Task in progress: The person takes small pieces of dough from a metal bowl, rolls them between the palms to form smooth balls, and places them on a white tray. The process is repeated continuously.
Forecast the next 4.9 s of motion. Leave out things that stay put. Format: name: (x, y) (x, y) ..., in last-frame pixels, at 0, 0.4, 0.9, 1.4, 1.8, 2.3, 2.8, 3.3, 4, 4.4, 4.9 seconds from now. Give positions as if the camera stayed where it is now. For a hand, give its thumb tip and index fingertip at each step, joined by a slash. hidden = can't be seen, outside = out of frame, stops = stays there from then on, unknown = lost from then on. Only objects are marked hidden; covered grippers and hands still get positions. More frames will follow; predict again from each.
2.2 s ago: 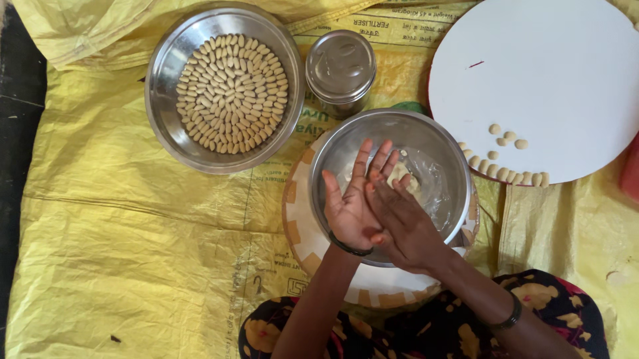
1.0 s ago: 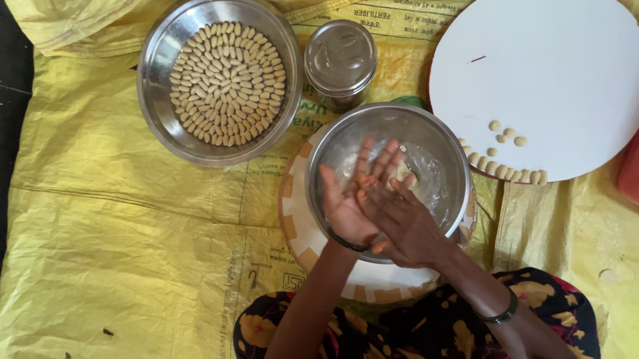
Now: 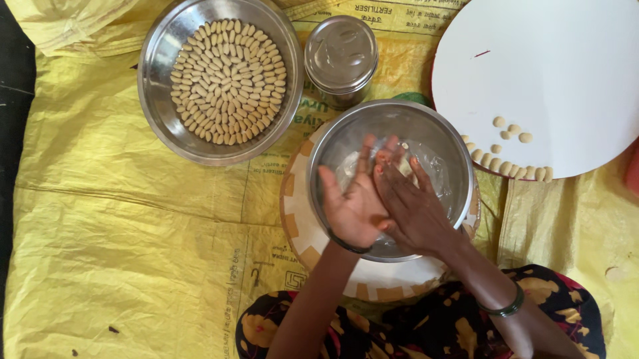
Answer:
left hand: (313, 167)/(373, 136) (317, 165)/(375, 132) (311, 164)/(368, 131) (307, 167)/(361, 133) (340, 165)/(384, 142) (398, 182)/(402, 179) (398, 210)/(396, 156) (406, 205)/(398, 149) (412, 195)/(401, 147) (409, 196)/(399, 149) (409, 192)/(407, 164)
right hand: (380, 222)/(377, 173) (381, 226)/(377, 174) (374, 241)/(360, 194) (378, 223)/(364, 185) (422, 187)/(405, 181) (525, 135)/(522, 119) (416, 180)/(409, 170) (410, 178)/(404, 172) (414, 187)/(403, 168) (411, 181)/(403, 169) (416, 180)/(412, 172)

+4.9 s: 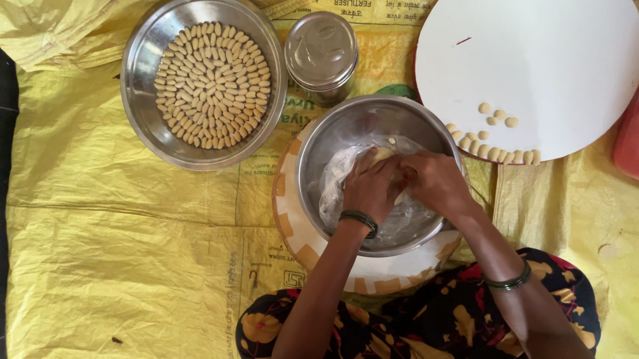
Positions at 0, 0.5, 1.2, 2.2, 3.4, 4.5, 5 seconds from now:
small dough ball: hidden (409, 158) (395, 165) (401, 172) (401, 157) (397, 168) (395, 166)
left hand: (402, 185)/(399, 157) (398, 178)/(396, 166) (386, 165)/(387, 157) (385, 176)/(383, 170) (377, 170)/(378, 166) (392, 175)/(394, 159) (384, 168)/(387, 154)
right hand: (408, 173)/(404, 166) (417, 157)/(409, 148) (392, 177)/(390, 153) (396, 175)/(395, 171) (409, 160)/(401, 146) (405, 169)/(400, 160) (398, 169)/(394, 158)

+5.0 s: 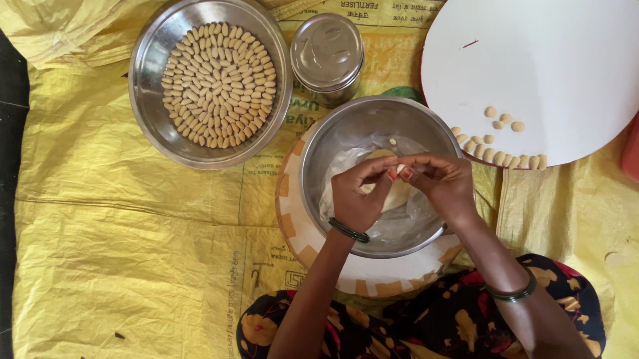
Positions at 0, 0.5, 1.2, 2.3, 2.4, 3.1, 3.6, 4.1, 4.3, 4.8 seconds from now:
small dough ball: (401, 170) (397, 168) (395, 171) (392, 166) hidden hidden hidden (360, 172) hidden hidden
left hand: (390, 171)/(393, 157) (389, 170)/(386, 158) (391, 173)/(383, 156) (389, 168)/(375, 148) (394, 173)/(383, 154) (318, 158)/(361, 128) (315, 149)/(365, 114) (311, 151)/(358, 116) (313, 150)/(362, 117) (322, 155)/(374, 130)
right hand: (404, 172)/(400, 162) (402, 176)/(398, 158) (402, 176)/(397, 165) (400, 173)/(391, 161) (397, 174)/(392, 162) (362, 212)/(360, 178) (364, 226)/(356, 185) (369, 207)/(363, 174) (370, 215)/(360, 184) (370, 219)/(360, 186)

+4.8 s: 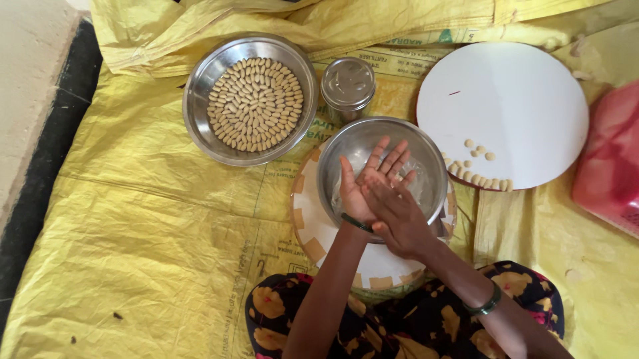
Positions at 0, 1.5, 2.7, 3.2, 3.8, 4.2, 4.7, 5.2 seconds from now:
small dough ball: hidden (367, 187) hidden hidden (378, 184) (379, 186) (381, 188) (377, 191)
left hand: (336, 157)/(387, 137) (322, 159)/(371, 129) (321, 157)/(376, 127) (325, 158)/(381, 129) (323, 158)/(380, 128) (323, 157)/(381, 129) (322, 158)/(380, 130) (318, 157)/(377, 126)
right hand: (379, 219)/(371, 189) (381, 214)/(370, 182) (386, 220)/(369, 193) (387, 215)/(378, 183) (396, 213)/(382, 183) (392, 227)/(373, 195) (400, 214)/(383, 184) (408, 215)/(383, 186)

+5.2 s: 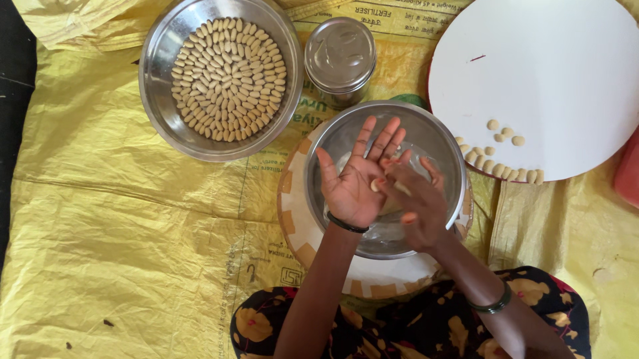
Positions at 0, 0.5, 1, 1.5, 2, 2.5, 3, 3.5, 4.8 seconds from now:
small dough ball: (374, 185) (377, 185) (420, 173) (559, 157) (537, 151) (513, 145) stops
left hand: (312, 150)/(374, 117) (316, 151)/(378, 117) (356, 150)/(384, 124) (399, 165)/(405, 147) (391, 176)/(399, 170) (372, 174)/(368, 176) (371, 200)/(375, 170) (377, 203)/(374, 171) (384, 193)/(381, 178)
right hand: (406, 211)/(380, 181) (404, 200)/(381, 182) (410, 180)/(414, 166) (531, 150)/(534, 144) (526, 151)/(520, 141) (387, 191)/(385, 178) (385, 190)/(375, 178) (388, 188)/(374, 177) (391, 190)/(384, 184)

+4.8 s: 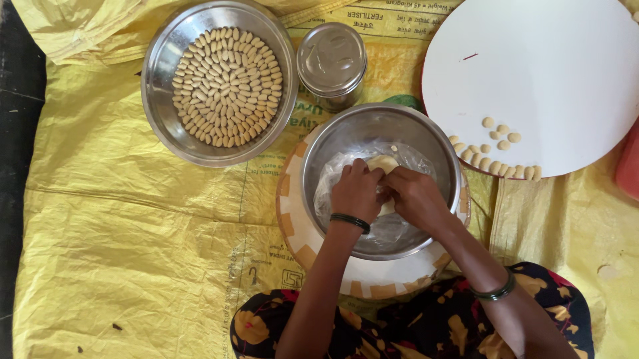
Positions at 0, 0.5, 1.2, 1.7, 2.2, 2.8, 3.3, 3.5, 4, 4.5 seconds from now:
left hand: (384, 195)/(381, 180) (383, 199)/(380, 180) (389, 167)/(392, 158) (395, 178)/(404, 160) (393, 172)/(399, 158) (393, 173)/(390, 154) (394, 172)/(381, 151) (394, 174)/(389, 153) (396, 174)/(385, 151) (393, 171)/(378, 150)
right hand: (391, 192)/(383, 185) (406, 176)/(397, 163) (407, 178)/(401, 164) (409, 170)/(406, 163) (407, 172)/(404, 161) (402, 177)/(400, 157) (410, 174)/(403, 165) (407, 175)/(408, 164) (409, 173)/(406, 163) (406, 179)/(400, 164)

